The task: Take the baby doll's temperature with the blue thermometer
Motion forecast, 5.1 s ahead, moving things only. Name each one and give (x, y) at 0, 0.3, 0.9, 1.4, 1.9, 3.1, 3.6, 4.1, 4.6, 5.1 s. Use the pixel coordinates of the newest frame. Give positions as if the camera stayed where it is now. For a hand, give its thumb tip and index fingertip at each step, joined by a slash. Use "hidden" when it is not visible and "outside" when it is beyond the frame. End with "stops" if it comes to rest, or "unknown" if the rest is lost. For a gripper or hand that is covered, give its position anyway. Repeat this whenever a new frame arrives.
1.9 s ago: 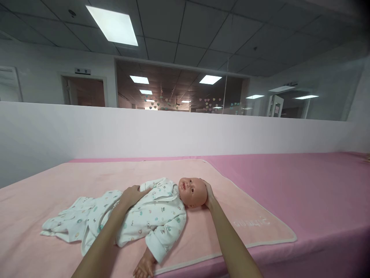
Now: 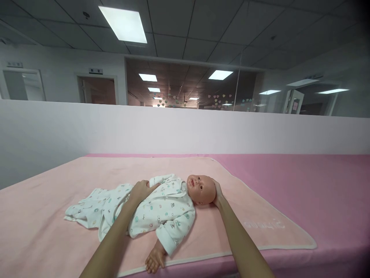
left hand: (159, 183)/(147, 189) (158, 183)/(146, 189) (159, 183)/(146, 189) (159, 183)/(146, 189) (159, 183)/(146, 189) (158, 184)/(158, 176) (164, 189)/(164, 191) (162, 185)/(164, 188) (162, 186)/(164, 187) (163, 190)/(163, 191)
right hand: (207, 177)/(197, 180) (207, 178)/(197, 181) (207, 178)/(198, 181) (208, 177)/(197, 181) (207, 178)/(197, 181) (212, 177)/(209, 177) (177, 194)/(175, 196) (173, 186)/(170, 187) unknown

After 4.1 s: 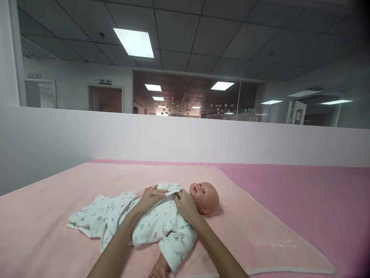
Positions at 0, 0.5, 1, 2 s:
blue and white thermometer: hidden hidden (178, 191) (163, 189)
left hand: (166, 195)/(168, 198) (166, 195)/(168, 197) (166, 200)/(167, 201) (157, 185)/(159, 192)

